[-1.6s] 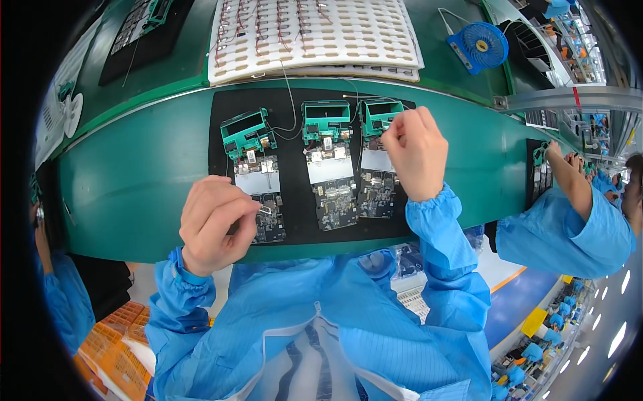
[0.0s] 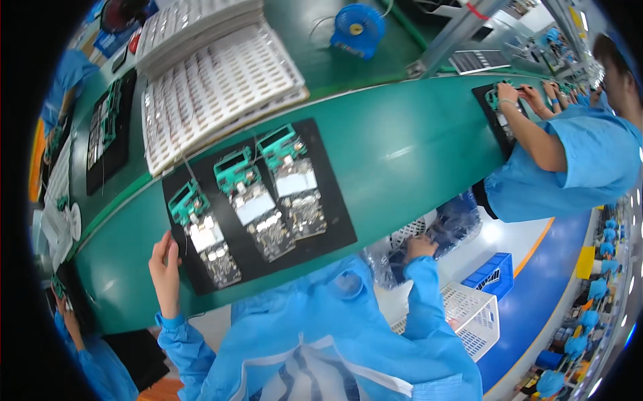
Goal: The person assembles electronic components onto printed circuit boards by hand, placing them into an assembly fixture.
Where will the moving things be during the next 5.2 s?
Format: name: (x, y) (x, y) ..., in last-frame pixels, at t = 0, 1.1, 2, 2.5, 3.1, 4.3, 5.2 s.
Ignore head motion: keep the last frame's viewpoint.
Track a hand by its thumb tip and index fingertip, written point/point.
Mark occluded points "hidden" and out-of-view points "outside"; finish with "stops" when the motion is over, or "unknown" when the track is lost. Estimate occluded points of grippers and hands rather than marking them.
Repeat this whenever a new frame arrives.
black mat with three circuit boards: (259, 206) (411, 143) stops
black mat with three circuit boards: (111, 130) (111, 130) (111, 130) (111, 130) (111, 130) (220, 229) (277, 200)
bunch of small wired speakers: hidden hidden hidden (239, 50) (230, 59) (279, 205) (297, 183)
left hand: (171, 244)/(168, 231) (283, 232)/(286, 217) (244, 265)/(242, 254) (245, 266)/(243, 256) (97, 188)/(88, 190) (294, 268)/(307, 280) (280, 185)/(281, 178)
right hand: (406, 242)/(409, 237) (415, 224)/(416, 198) (228, 71)/(226, 72) (239, 67)/(237, 67) (238, 59)/(238, 59) (290, 219)/(281, 216) (313, 191)/(308, 183)

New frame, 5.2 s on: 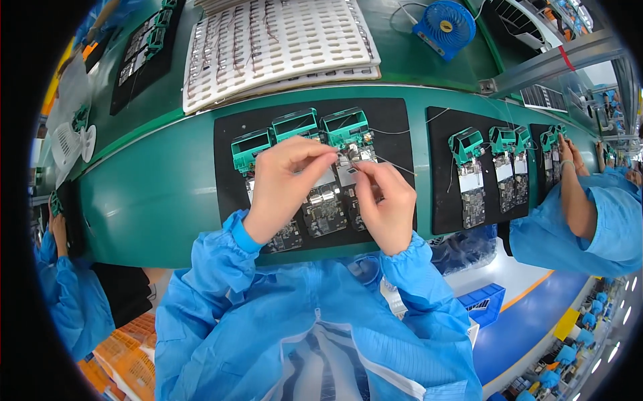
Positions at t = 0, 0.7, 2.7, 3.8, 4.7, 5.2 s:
bunch of small wired speakers: (347, 163) (347, 148) (290, 185) (245, 164) (243, 163) (237, 162)
left hand: (329, 159)/(331, 153) (328, 149)/(333, 138) (277, 189)/(284, 169) (238, 167)/(242, 160) (228, 178)/(241, 159) (227, 172)/(234, 159)
right hand: (360, 177)/(357, 166) (361, 166)/(358, 156) (303, 192)/(294, 187) (258, 177)/(258, 170) (347, 139)/(352, 142) (297, 151)/(296, 150)

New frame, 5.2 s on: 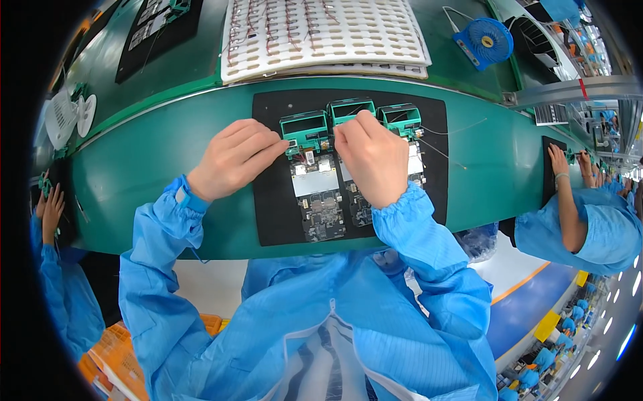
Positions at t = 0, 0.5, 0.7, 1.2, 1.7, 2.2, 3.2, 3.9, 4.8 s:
black mat with three circuit boards: (350, 165) (350, 165) (350, 165) (350, 165) (470, 162) (489, 163) stops
black mat with three circuit boards: (159, 28) (159, 28) (159, 28) (159, 28) (159, 28) (159, 28) (153, 57) (222, 192) (321, 171)
circuit board with green housing: hidden hidden hidden (146, 25) (146, 25) (146, 25) (150, 60) (237, 179) (381, 153)
bunch of small wired speakers: hidden hidden hidden hidden hidden hidden outside outside (379, 191)
left hand: (268, 155)/(281, 141) (276, 144)/(279, 138) (276, 147)/(277, 140) (243, 180)/(243, 154) (430, 165)/(422, 135) (134, 79)/(136, 71) (113, 129)/(118, 129) (288, 249)/(296, 244) (363, 190)/(370, 176)
right hand: (346, 140)/(348, 139) (358, 121)/(362, 120) (342, 146)/(346, 142) (468, 232)/(467, 235) (446, 224)/(451, 224) (434, 259)/(434, 249) (336, 1)/(333, 1) outside (390, 200)/(382, 198)

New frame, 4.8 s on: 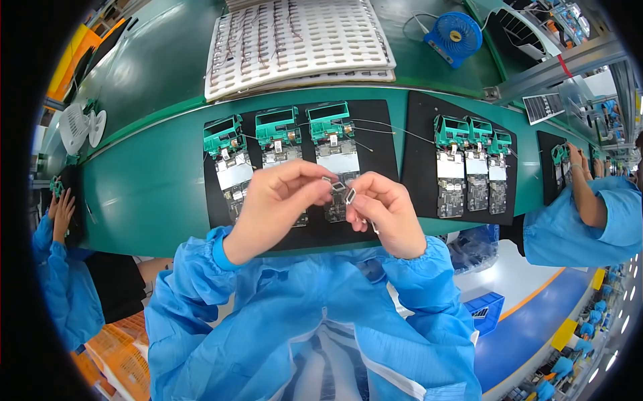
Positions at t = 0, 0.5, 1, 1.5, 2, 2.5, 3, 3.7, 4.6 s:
bunch of small wired speakers: (340, 188) (320, 147) (325, 153) (318, 179) (293, 175) (268, 149) (270, 155) (270, 186) (217, 156)
left hand: (322, 187)/(330, 174) (309, 136)/(314, 125) (311, 140)/(316, 130) (291, 156)/(316, 125) (276, 176)/(281, 164) (254, 149)/(258, 142) (258, 140)/(263, 132) (245, 162)/(264, 129) (206, 151)/(206, 145)
right hand: (352, 198)/(345, 195) (329, 159)/(330, 154) (336, 160)/(335, 155) (328, 174)/(324, 175) (304, 169)/(301, 169) (273, 167)/(275, 160) (275, 161)/(279, 160) (270, 178)/(269, 184) (220, 168)/(230, 165)

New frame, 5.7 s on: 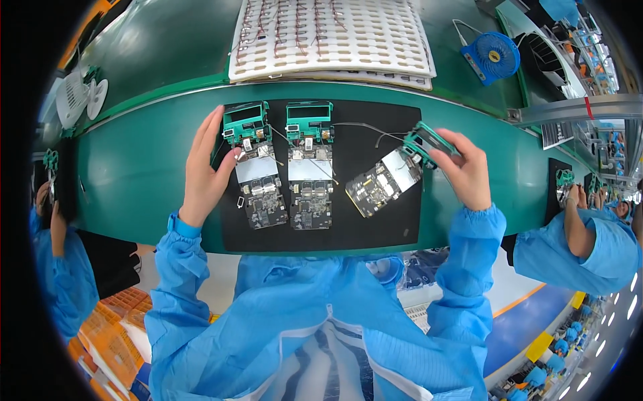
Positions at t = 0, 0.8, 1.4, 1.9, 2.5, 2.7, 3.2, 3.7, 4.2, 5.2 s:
black mat with three circuit boards: (321, 175) (321, 175) (321, 175) (321, 175) (321, 175) (321, 175) (321, 175) (331, 168) (464, 191) (509, 189)
circuit board with green housing: (400, 171) (379, 158) (379, 159) (379, 159) (379, 159) (379, 159) (379, 159) (390, 161) (512, 183) (537, 182)
left hand: (233, 148)/(222, 107) (225, 152)/(240, 134) (221, 146)/(230, 130) (273, 127)/(281, 119) (273, 131)/(282, 125) (277, 121)/(285, 115) (292, 177)/(302, 163) (224, 154)/(228, 139) (430, 192)/(427, 164) (376, 179)/(384, 181)
right hand: (431, 151)/(435, 129) (370, 125)/(381, 132) (389, 118)/(394, 121) (396, 130)/(399, 135) (387, 146)/(391, 148) (376, 149)/(380, 151) (361, 183)/(362, 174) (445, 258)/(446, 257) (472, 244)/(473, 245) (557, 390)/(534, 377)

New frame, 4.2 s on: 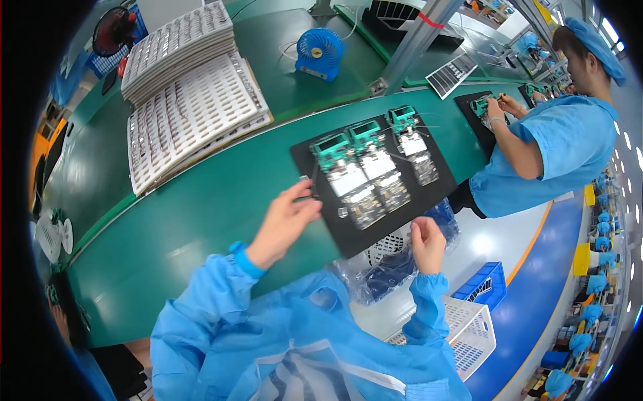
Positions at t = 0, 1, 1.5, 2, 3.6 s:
black mat with three circuit boards: (374, 182) (401, 155) stops
circuit board with green housing: (413, 146) (434, 128) stops
left hand: (317, 206)/(310, 182) (267, 219)/(276, 217) (276, 230)/(285, 226) (280, 231)/(290, 228) (293, 218)/(304, 213)
right hand: (414, 225)/(416, 225) (515, 386)/(440, 378) (521, 339)/(393, 342) (516, 328)/(379, 335) (192, 109)/(200, 104)

